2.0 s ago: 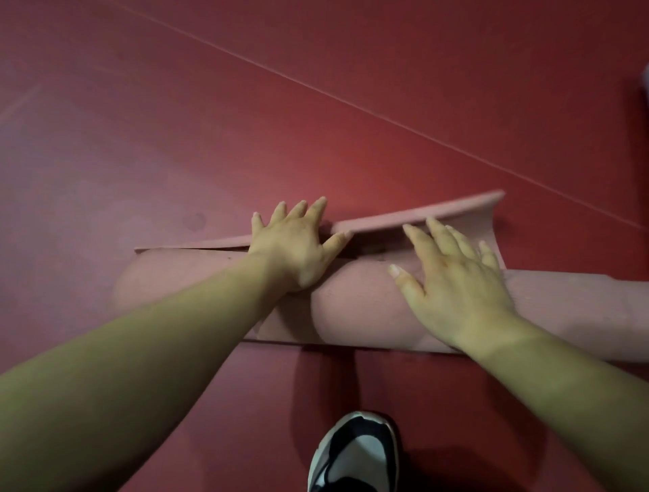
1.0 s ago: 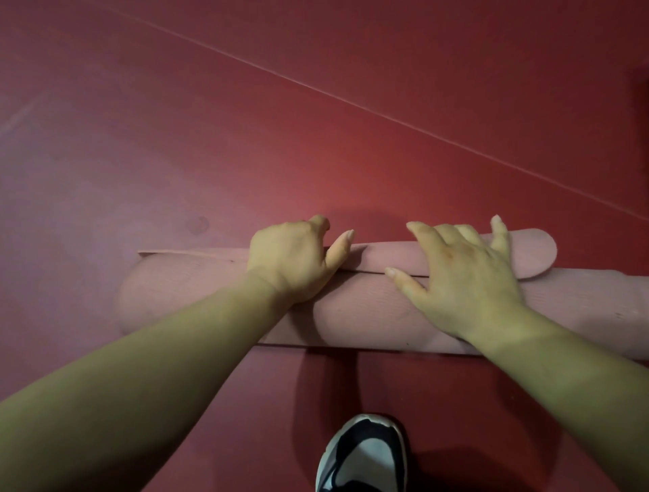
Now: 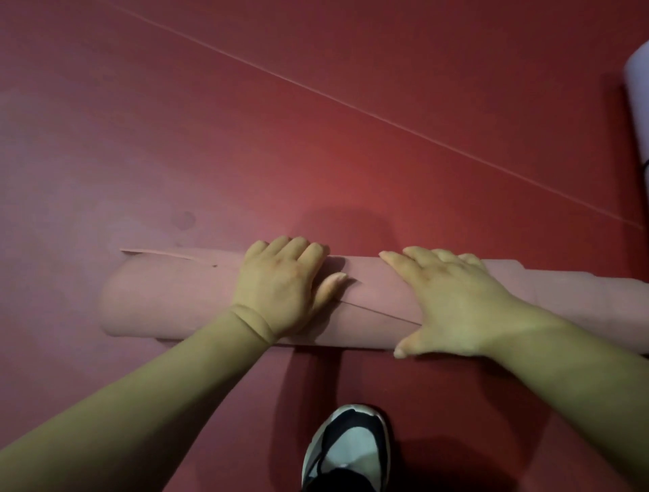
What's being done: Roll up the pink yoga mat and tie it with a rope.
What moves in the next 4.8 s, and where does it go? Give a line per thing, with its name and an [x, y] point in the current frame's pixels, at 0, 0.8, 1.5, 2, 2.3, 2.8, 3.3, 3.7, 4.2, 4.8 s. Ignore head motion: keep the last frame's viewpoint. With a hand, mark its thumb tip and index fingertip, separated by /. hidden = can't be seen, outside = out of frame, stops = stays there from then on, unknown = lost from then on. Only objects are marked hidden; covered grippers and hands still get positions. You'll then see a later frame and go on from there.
pink yoga mat: [373, 302] [395, 175] hidden hidden hidden hidden hidden hidden hidden hidden
left hand: [340, 267]/[316, 252] [379, 146]/[250, 81] unknown
right hand: [389, 353]/[384, 246] [419, 263]/[452, 122] unknown

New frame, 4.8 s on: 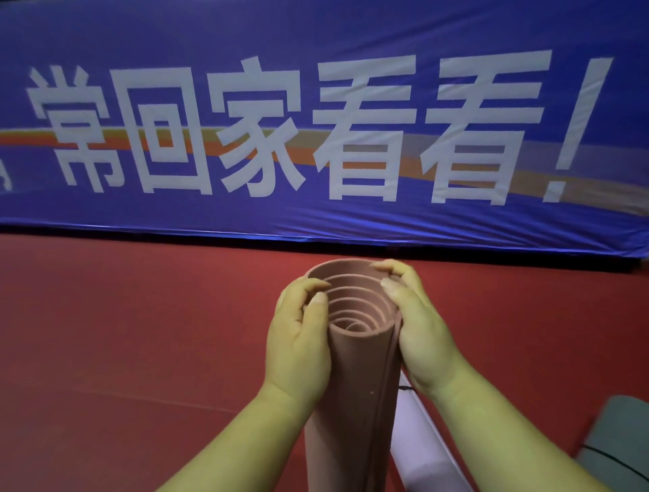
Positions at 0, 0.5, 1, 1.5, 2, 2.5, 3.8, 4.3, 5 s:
pink yoga mat: [351, 380] [339, 399] [354, 398] [443, 426] outside outside [448, 448] [328, 432] [329, 431]
black rope loop: hidden hidden hidden hidden outside outside [608, 391] [401, 317] [314, 299]
left hand: [318, 299]/[333, 287] [298, 326]/[315, 304] [328, 316]/[345, 292] [493, 419]/[470, 316] outside outside [479, 432]/[437, 311] [357, 416]/[307, 304] [293, 298]/[297, 284]
right hand: [380, 283]/[371, 272] [362, 324]/[351, 309] [374, 316]/[379, 284] [525, 326]/[472, 338] outside outside [533, 358]/[542, 342] [411, 293]/[419, 286] [345, 302]/[341, 282]

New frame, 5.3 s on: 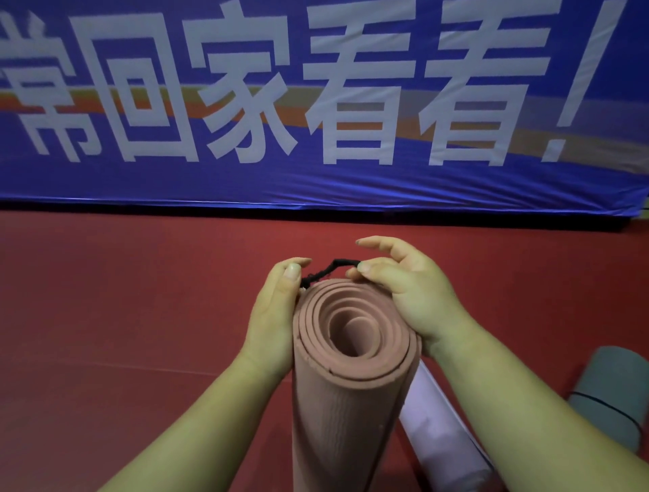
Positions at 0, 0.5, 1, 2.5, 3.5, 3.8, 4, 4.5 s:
pink yoga mat: [350, 396] [349, 385] [343, 370] [280, 343] [281, 344] [303, 338] [345, 314] [629, 365]
black rope loop: [331, 267] [338, 265] [341, 272] [272, 313] [278, 321] [298, 299] [339, 263] outside
left hand: [298, 265]/[317, 267] [313, 278]/[310, 257] [341, 324]/[299, 245] [282, 348]/[234, 303] [287, 372]/[247, 329] [300, 354]/[272, 317] [338, 314]/[313, 283] [640, 347]/[621, 313]
right hand: [361, 269]/[357, 247] [369, 260]/[369, 244] [394, 250]/[396, 238] [301, 319]/[307, 303] [295, 344]/[310, 314] [311, 337]/[328, 312] [352, 301]/[365, 280] outside

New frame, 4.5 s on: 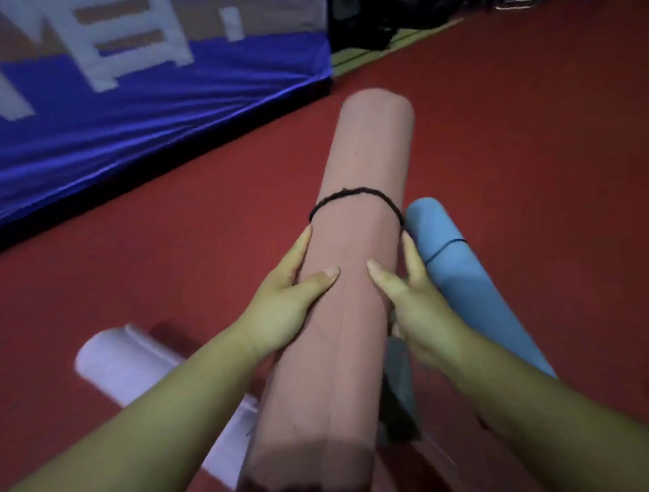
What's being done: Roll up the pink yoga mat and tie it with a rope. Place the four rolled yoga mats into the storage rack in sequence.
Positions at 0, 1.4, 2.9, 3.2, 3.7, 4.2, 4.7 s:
pink yoga mat: [345, 289] outside outside outside outside outside outside
black rope loop: [357, 191] outside outside outside outside outside outside
left hand: [341, 268]/[315, 224] outside outside outside outside outside outside
right hand: [364, 264]/[394, 225] outside outside outside outside outside outside

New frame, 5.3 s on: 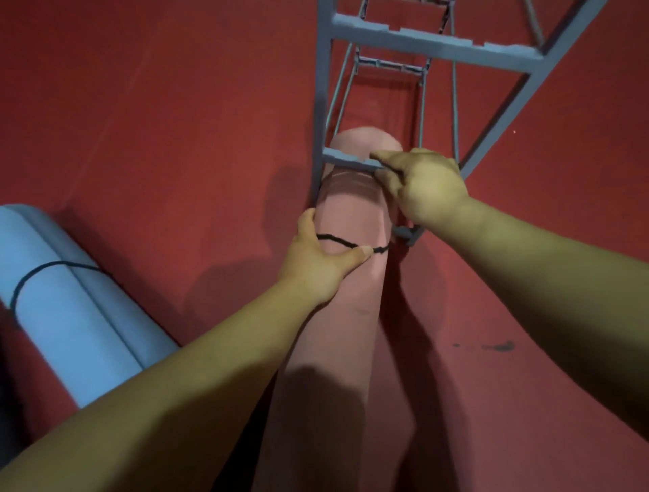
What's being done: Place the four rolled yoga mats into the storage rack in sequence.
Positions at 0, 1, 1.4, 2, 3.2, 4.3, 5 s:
pink yoga mat: [343, 299] [348, 302] [359, 291] [344, 248] [352, 178] [360, 166] [357, 157]
black rope loop: [351, 243] [344, 186] [365, 176] [354, 135] [369, 93] [373, 79] [367, 69]
left hand: [369, 247]/[316, 208] [338, 356]/[308, 302] [334, 352]/[314, 310] [304, 300]/[300, 286] [310, 243]/[281, 243] [332, 233]/[272, 227] [306, 254]/[262, 228]
right hand: [379, 169]/[374, 151] [359, 261]/[360, 232] [387, 336]/[391, 315] [362, 287]/[381, 287] [348, 258]/[387, 261] [355, 244]/[421, 257] [356, 251]/[412, 257]

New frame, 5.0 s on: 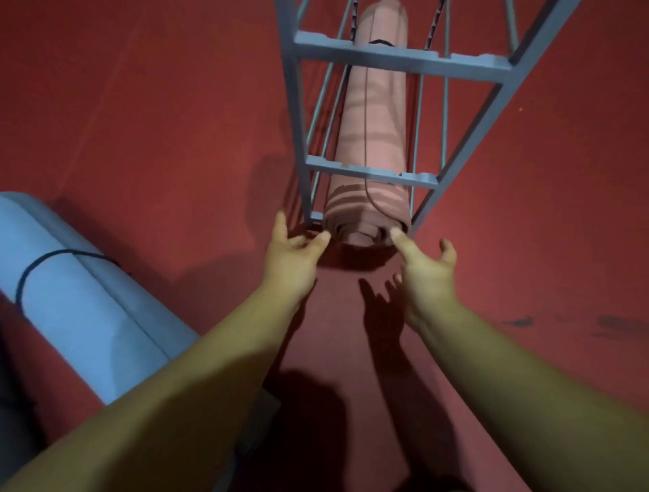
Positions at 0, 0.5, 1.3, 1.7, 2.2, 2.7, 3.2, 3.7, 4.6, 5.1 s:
blue rolled yoga mat: [91, 304] [128, 341] [201, 347] [298, 375] outside outside outside outside [383, 231] [391, 218]
left hand: [328, 234]/[280, 209] [120, 401]/[42, 371] [159, 398]/[134, 366] [251, 421]/[229, 355] outside outside outside/[304, 477] outside/[322, 458] [359, 222]/[343, 182] [382, 265]/[353, 230]
right hand: [385, 227]/[436, 234] [171, 380]/[212, 322] [206, 398]/[238, 327] [296, 397]/[336, 336] outside outside outside outside [425, 254]/[488, 227] [419, 320]/[436, 263]

